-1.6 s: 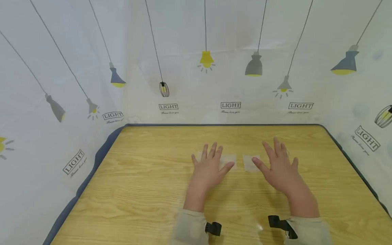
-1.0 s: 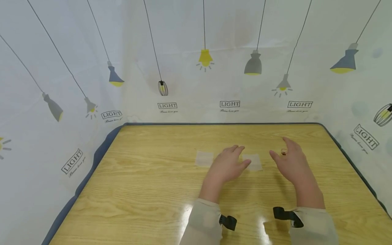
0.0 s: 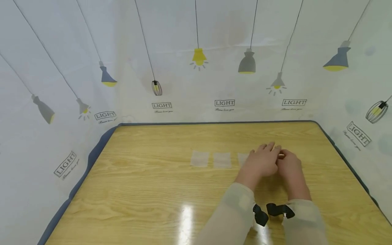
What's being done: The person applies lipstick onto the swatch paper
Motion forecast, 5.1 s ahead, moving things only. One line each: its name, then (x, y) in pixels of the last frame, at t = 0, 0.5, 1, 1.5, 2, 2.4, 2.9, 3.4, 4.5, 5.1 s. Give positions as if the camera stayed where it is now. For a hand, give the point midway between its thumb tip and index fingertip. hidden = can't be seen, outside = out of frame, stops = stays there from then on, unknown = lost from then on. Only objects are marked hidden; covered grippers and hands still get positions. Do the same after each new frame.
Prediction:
red lipstick in a metallic tube: (281, 157) (279, 156) (259, 148) (238, 148) (233, 151) (235, 153) (235, 158) (234, 155) (237, 153) (237, 153)
clear lipstick cap: (270, 147) (262, 144) (254, 142) (230, 144) (220, 147) (220, 149) (220, 155) (219, 151) (208, 145) (184, 144)
left hand: (276, 152) (273, 150) (252, 141) (233, 141) (222, 144) (222, 145) (221, 149) (221, 147) (213, 141) (191, 140)
right hand: (274, 152) (271, 151) (253, 144) (235, 146) (227, 149) (226, 151) (225, 155) (225, 153) (230, 150) (229, 150)

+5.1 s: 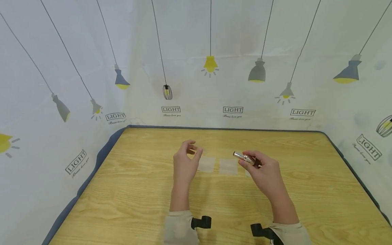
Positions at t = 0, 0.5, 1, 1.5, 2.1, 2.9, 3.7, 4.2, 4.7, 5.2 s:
clear lipstick cap: (194, 148) (179, 156) (180, 161) stops
left hand: (200, 144) (184, 153) (183, 157) (184, 158) (186, 150) (212, 145) (234, 152) stops

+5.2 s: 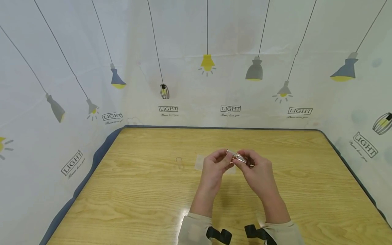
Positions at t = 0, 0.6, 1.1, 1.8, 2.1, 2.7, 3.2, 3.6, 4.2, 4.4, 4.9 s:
red lipstick in a metallic tube: (241, 158) (241, 159) (241, 159) (240, 157) (240, 157) (240, 157) (244, 156) (254, 152) (261, 153) (263, 155) (267, 158)
left hand: (231, 151) (233, 153) (234, 153) (233, 151) (233, 151) (232, 148) (236, 148) (241, 156) (259, 178) (260, 179) unknown
right hand: (234, 156) (234, 157) (234, 157) (234, 157) (234, 156) (234, 155) (238, 154) (248, 150) (257, 151) (259, 154) (263, 156)

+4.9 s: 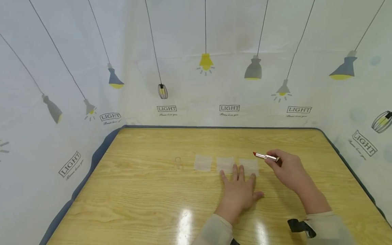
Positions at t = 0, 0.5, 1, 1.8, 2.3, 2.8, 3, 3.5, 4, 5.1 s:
red lipstick in a metallic tube: (266, 157) (260, 162) (256, 162) (256, 161) (257, 161) (256, 163) (255, 164) (252, 170) (251, 172) (258, 166)
right hand: (262, 155) (256, 161) (255, 161) (256, 161) (257, 161) (256, 162) (255, 163) (253, 169) (252, 172) (257, 165)

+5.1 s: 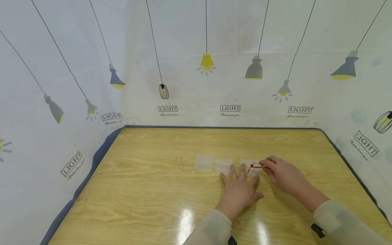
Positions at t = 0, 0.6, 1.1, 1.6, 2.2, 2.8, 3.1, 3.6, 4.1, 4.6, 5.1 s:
red lipstick in a metallic tube: (258, 166) (258, 164) (252, 159) (243, 159) (238, 160) (236, 161) stops
right hand: (258, 165) (258, 163) (253, 159) (244, 158) (238, 159) (236, 160) stops

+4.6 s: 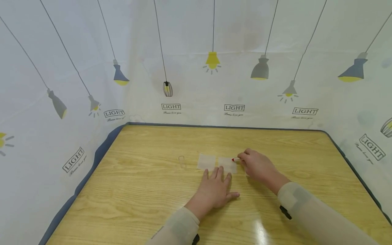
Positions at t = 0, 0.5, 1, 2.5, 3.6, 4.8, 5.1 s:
red lipstick in a metallic tube: (237, 159) (237, 161) (235, 162) (227, 168) (240, 160) (222, 162) (218, 160)
left hand: (234, 180) (233, 181) (233, 181) (233, 181) (231, 176) (213, 174) (214, 175)
right hand: (238, 158) (238, 159) (237, 161) (229, 166) (240, 159) (223, 162) (220, 160)

